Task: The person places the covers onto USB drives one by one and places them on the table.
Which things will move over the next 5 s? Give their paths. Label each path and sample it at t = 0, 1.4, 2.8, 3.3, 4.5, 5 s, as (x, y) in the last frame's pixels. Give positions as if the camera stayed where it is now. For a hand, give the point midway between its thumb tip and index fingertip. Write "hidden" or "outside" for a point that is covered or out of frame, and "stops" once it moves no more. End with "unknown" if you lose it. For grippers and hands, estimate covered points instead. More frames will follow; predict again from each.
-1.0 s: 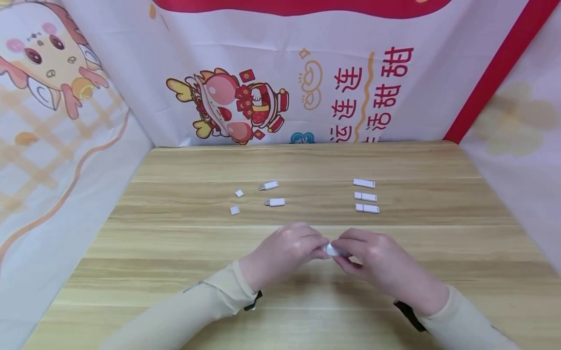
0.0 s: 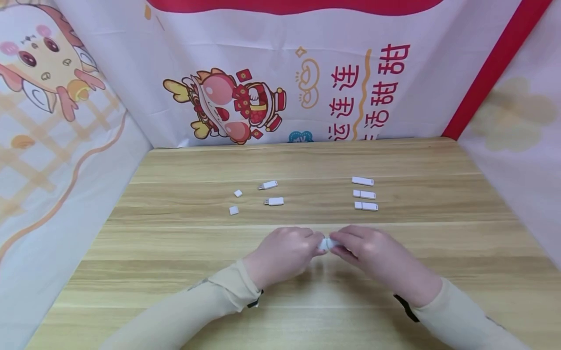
rounded white capped USB drive: (327, 244) (366, 225) (369, 221) stops
left hand: (317, 247) (353, 226) (299, 194) (230, 204) (231, 213) (235, 221)
right hand: (326, 244) (361, 228) (347, 203) (299, 197) (265, 206) (275, 213)

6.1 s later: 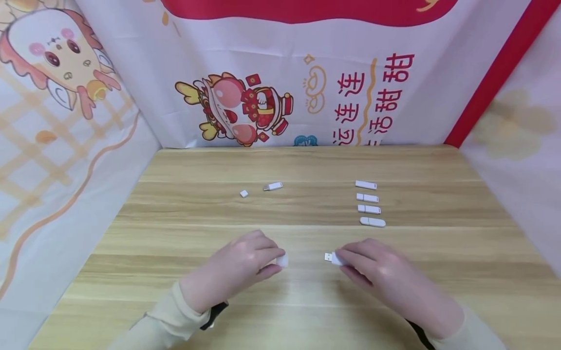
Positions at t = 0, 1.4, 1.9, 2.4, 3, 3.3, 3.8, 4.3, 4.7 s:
grayish white USB cap: (282, 261) (303, 273) (304, 272) (309, 268) (314, 263) (316, 261) (317, 263) (318, 263) (318, 256)
rectangular white USB drive: (337, 259) (323, 272) (323, 271) (322, 268) (323, 262) (324, 259) (323, 263) (324, 263) (323, 257)
left hand: (279, 263) (300, 273) (304, 271) (308, 270) (312, 265) (314, 264) (314, 265) (313, 267) (314, 258)
right hand: (333, 261) (320, 275) (321, 274) (320, 270) (320, 265) (320, 263) (320, 263) (322, 264) (319, 255)

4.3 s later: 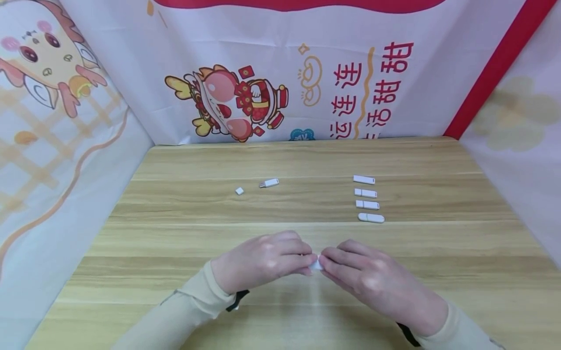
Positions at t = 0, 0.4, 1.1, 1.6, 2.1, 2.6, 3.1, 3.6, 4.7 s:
grayish white USB cap: (314, 264) (315, 258) (329, 189) (331, 175) (331, 176) stops
rectangular white USB drive: (320, 264) (320, 259) (333, 189) (335, 175) stops
small white USB cap: (239, 191) (239, 191) (239, 191) (239, 191) (239, 191) (239, 191) (239, 191) (235, 192) (253, 211)
rectangular white USB drive: (270, 183) (270, 183) (270, 183) (270, 183) (270, 183) (270, 183) (270, 183) (263, 185) (282, 209)
left hand: (310, 269) (310, 258) (323, 193) (327, 177) (325, 178) (306, 168) (255, 174) (235, 193) (254, 211)
right hand: (318, 266) (315, 256) (327, 192) (330, 177) (330, 177) (325, 172) (294, 175) (264, 187) (283, 208)

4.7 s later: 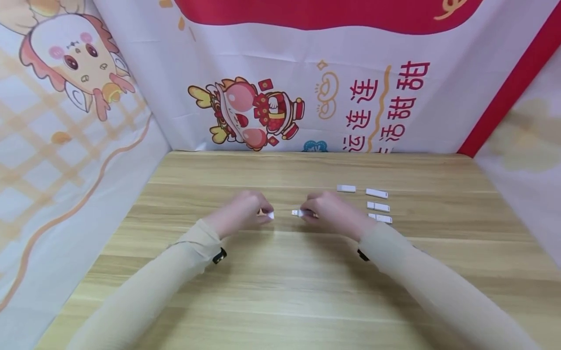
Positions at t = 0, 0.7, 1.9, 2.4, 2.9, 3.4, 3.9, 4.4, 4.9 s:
small white USB cap: (271, 215) (298, 259) (316, 277) (319, 278) (322, 276) (323, 265) (318, 265) (320, 259) (326, 249)
rectangular white USB drive: (302, 213) (336, 254) (342, 278) (337, 278) (337, 277) (337, 267) (330, 265) (330, 260) (336, 249)
left hand: (268, 217) (297, 260) (315, 278) (317, 277) (319, 275) (319, 266) (315, 264) (316, 259) (325, 251)
right hand: (297, 215) (330, 256) (336, 280) (330, 279) (328, 278) (329, 268) (320, 263) (322, 258) (329, 250)

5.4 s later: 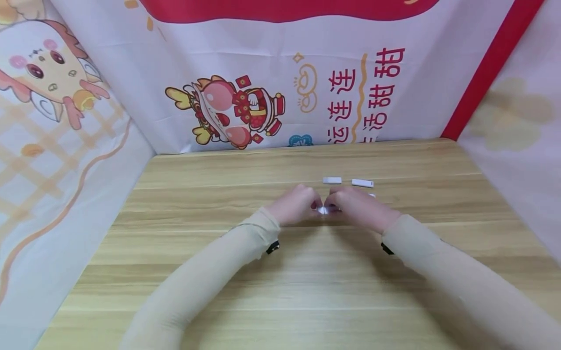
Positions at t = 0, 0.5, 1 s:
small white USB cap: (321, 210) (326, 195) (327, 193)
rectangular white USB drive: (326, 210) (331, 195) (332, 193)
left hand: (318, 212) (322, 197) (321, 194)
right hand: (322, 213) (328, 194) (329, 192)

